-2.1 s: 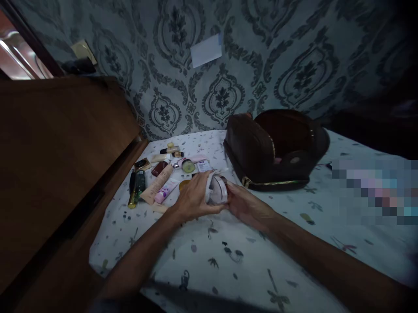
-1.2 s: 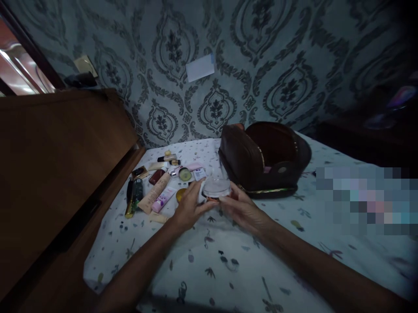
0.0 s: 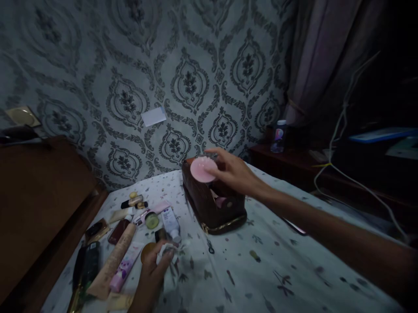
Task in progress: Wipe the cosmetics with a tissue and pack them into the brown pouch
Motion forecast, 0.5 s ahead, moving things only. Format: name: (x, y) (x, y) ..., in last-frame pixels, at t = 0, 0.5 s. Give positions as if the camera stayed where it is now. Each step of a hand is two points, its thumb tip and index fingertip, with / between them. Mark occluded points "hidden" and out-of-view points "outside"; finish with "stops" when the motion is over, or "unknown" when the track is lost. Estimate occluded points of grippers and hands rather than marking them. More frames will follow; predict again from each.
white tissue: (166, 253) (177, 266)
left hand: (172, 249)/(176, 250) (186, 263)/(188, 262)
right hand: (204, 169)/(202, 157) (206, 171)/(204, 168)

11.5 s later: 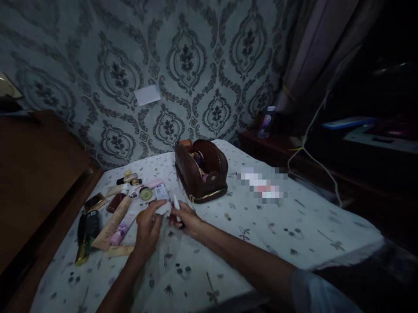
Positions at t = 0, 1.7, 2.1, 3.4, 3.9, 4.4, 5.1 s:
white tissue: (164, 209) (108, 189) hidden hidden hidden (170, 228) (152, 245)
slim white tube with black cap: (176, 207) (173, 197) stops
square gold and black compact: (94, 202) (94, 202) hidden (95, 199) (122, 214) (170, 241) (168, 240)
left hand: (162, 212)/(168, 203) (113, 185)/(113, 182) unknown
right hand: (166, 208)/(169, 206) (173, 210)/(168, 203) (173, 209)/(168, 204) (172, 210)/(168, 205) (171, 207)/(168, 204) (171, 205)/(168, 210) (173, 253)/(167, 224)

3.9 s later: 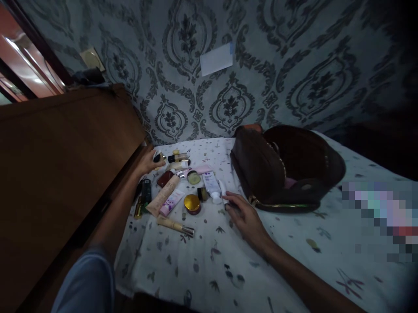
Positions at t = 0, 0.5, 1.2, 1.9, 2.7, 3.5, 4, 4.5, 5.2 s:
white tissue: hidden (226, 229) (202, 238) (239, 241) (204, 222) (205, 227) hidden hidden (231, 210)
square gold and black compact: (171, 193) (225, 244) (220, 241) (233, 249) (223, 230) (228, 233) (232, 214) (233, 209) (240, 209)
right hand: (227, 205)/(221, 199) (234, 205)/(223, 207) (226, 257)/(220, 222) (227, 256)/(223, 227) (229, 244)/(231, 219) (234, 256)/(229, 218) (235, 234)/(237, 215) (242, 230)/(235, 194) (236, 223)/(243, 196)

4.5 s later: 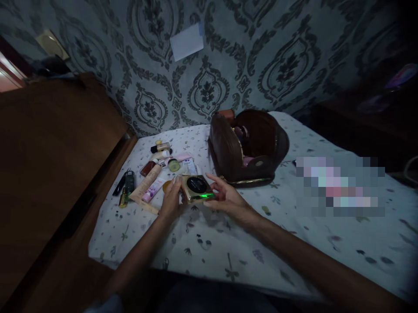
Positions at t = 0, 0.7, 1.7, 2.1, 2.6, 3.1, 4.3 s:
white tissue: hidden (198, 188) (217, 204) (188, 190) (197, 190) (193, 194) (200, 199)
square gold and black compact: (197, 187) (206, 187) (201, 188) (202, 190) (205, 192) (203, 202) (206, 193)
right hand: (203, 203)/(204, 175) (201, 198)/(212, 176) (206, 210)/(210, 181) (208, 194)/(209, 183) (208, 191)/(206, 181) (207, 197)/(201, 186) (207, 210)/(199, 194)

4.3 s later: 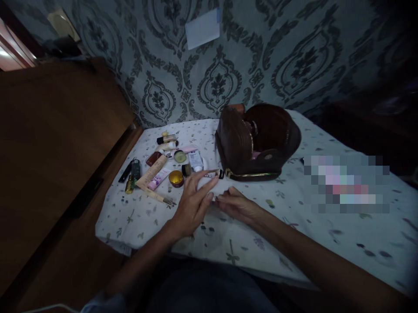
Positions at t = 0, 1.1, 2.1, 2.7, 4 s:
white tissue: (210, 185) (199, 190) (197, 189) (191, 180) hidden
square gold and black compact: (215, 181) (213, 179) (210, 182) (208, 178) (277, 123)
left hand: (210, 193)/(219, 176) (197, 187)/(199, 175) (195, 180)/(196, 164) (200, 186)/(198, 178) (199, 197)/(220, 185)
right hand: (215, 196)/(207, 182) (221, 174)/(210, 171) (211, 186)/(210, 181) (212, 187)/(212, 179) (281, 136)/(268, 121)

